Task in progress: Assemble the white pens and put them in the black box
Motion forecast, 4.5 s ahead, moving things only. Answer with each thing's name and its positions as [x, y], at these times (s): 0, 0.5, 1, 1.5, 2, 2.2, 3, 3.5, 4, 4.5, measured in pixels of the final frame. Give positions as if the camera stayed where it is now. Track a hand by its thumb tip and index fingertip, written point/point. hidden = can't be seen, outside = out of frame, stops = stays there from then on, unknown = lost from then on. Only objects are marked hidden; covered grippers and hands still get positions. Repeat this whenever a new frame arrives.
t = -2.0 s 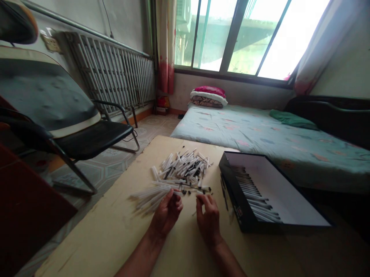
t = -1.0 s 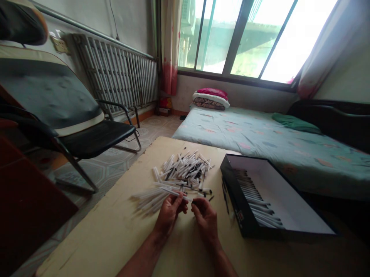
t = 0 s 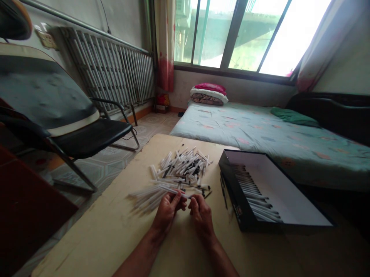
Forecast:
white pen: [174, 192] [174, 191] [174, 192] [174, 192] [174, 192] [174, 192] [175, 191] [175, 191] [175, 192] [205, 188]
left hand: [182, 193]/[183, 194] [183, 193]/[184, 195] [183, 193]/[184, 194] [183, 193]/[184, 195] [183, 194]/[184, 194] [184, 195]/[184, 195] [185, 195]/[185, 195] [184, 195]/[184, 194] [185, 195]/[185, 195] [192, 201]/[192, 199]
right hand: [193, 200]/[190, 202] [191, 202]/[189, 204] [193, 200]/[190, 209] [192, 201]/[191, 201] [192, 201]/[190, 200] [193, 200]/[190, 209] [193, 201]/[190, 208] [192, 201]/[190, 204] [193, 201]/[190, 210] [205, 198]/[202, 195]

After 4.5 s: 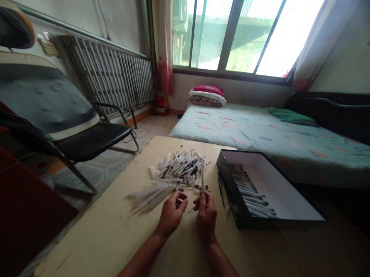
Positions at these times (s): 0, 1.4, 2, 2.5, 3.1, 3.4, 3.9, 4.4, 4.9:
white pen: [202, 187] [179, 197] [179, 199] [179, 199] [230, 174] [256, 195] hidden hidden hidden
translucent pen cap: hidden [167, 185] [172, 189] [175, 191] [221, 166] hidden hidden hidden hidden
left hand: [189, 200]/[189, 198] [170, 185]/[170, 181] [174, 187]/[174, 187] [174, 186]/[175, 185] [170, 186]/[171, 183] [172, 186]/[171, 183] [171, 186]/[171, 183] [168, 186]/[169, 185] [168, 186]/[170, 185]
right hand: [202, 196]/[199, 194] [185, 208]/[183, 211] [183, 207]/[181, 213] [183, 203]/[179, 213] [235, 182]/[232, 178] [264, 192]/[259, 193] [251, 182]/[248, 180] [206, 187]/[200, 182] [195, 178]/[190, 171]

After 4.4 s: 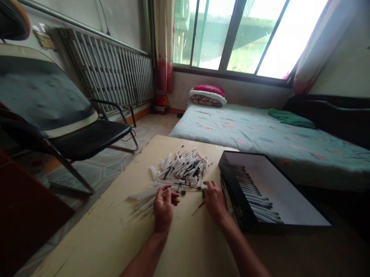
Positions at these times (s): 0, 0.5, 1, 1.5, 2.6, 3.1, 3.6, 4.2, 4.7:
white pen: hidden hidden [182, 190] [181, 190] [169, 188] [171, 189] [170, 189] [171, 190] [174, 190]
thin ink refill: hidden hidden hidden hidden [206, 188] [201, 197] [186, 194] hidden hidden
left hand: [171, 188]/[171, 187] [171, 188]/[172, 187] [180, 192]/[181, 192] [180, 191]/[182, 189] [173, 187]/[171, 189] [175, 188]/[173, 190] [173, 188]/[172, 189] [173, 188]/[172, 189] [178, 189]/[176, 190]
right hand: [209, 189]/[202, 183] [197, 179]/[193, 172] [198, 187]/[191, 184] [195, 184]/[190, 183] [200, 189]/[198, 188] [193, 198]/[190, 197] [192, 199]/[191, 198] [189, 199]/[184, 201] [197, 200]/[197, 196]

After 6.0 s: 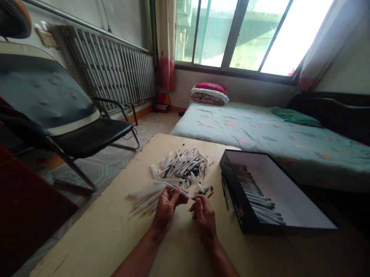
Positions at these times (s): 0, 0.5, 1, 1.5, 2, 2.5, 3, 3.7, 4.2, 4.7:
white pen: [179, 192] [179, 191] [179, 191] [179, 191] [180, 192] [212, 189] [214, 189] [183, 198] [182, 199] [182, 203]
translucent pen cap: hidden hidden hidden hidden hidden hidden [198, 179] [170, 187] [171, 189] [173, 194]
left hand: [180, 191]/[178, 189] [180, 190]/[177, 189] [181, 190]/[178, 189] [181, 191]/[178, 190] [182, 191]/[179, 190] [194, 197]/[194, 192] [200, 188]/[205, 187] [170, 188]/[170, 186] [171, 187]/[172, 189] [173, 189]/[174, 192]
right hand: [197, 201]/[193, 203] [195, 201]/[192, 202] [195, 200]/[192, 206] [196, 200]/[192, 208] [196, 200]/[192, 211] [211, 198]/[206, 197] [213, 196]/[209, 197] [191, 209]/[189, 209] [189, 210]/[187, 211] [188, 211]/[186, 213]

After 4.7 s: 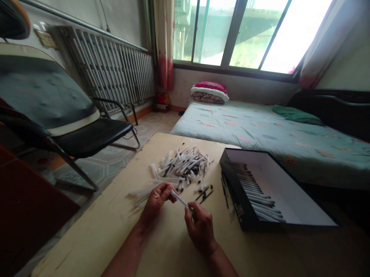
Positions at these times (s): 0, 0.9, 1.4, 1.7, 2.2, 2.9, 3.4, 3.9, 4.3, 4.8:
white pen: [182, 201] [181, 201] [189, 192] [246, 173] [255, 188] hidden hidden hidden hidden hidden
thin ink refill: hidden hidden hidden [198, 199] [198, 199] [198, 199] [194, 198] [212, 194] [212, 198] [211, 198]
translucent pen cap: [173, 192] [176, 192] [184, 182] [240, 160] hidden hidden hidden hidden hidden hidden
left hand: [172, 187]/[173, 191] [176, 188]/[176, 189] [175, 187]/[176, 181] [171, 186]/[172, 182] [172, 186]/[172, 183] [167, 186]/[168, 185] [167, 186]/[168, 185] [176, 191]/[178, 187] [173, 179]/[176, 180] [173, 173]/[173, 172]
right hand: [188, 209]/[186, 211] [185, 204]/[182, 217] [194, 197]/[188, 204] [250, 183]/[246, 178] [261, 187]/[257, 190] [216, 189]/[212, 190] [199, 193]/[195, 197] [208, 192]/[209, 192] [209, 193]/[210, 194] [212, 193]/[209, 195]

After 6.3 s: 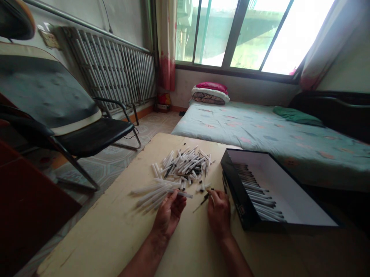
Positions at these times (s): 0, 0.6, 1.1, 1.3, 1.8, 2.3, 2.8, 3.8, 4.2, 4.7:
small pen tip: hidden [206, 195] [200, 201] [198, 200] [197, 199] hidden hidden hidden hidden hidden
right hand: [212, 197]/[207, 192] [209, 198]/[206, 197] [202, 202]/[202, 199] [199, 202]/[199, 199] [199, 202]/[197, 197] [197, 203]/[197, 200] [200, 199]/[198, 208] [199, 200]/[196, 207] [199, 200]/[196, 206] [197, 201]/[195, 203]

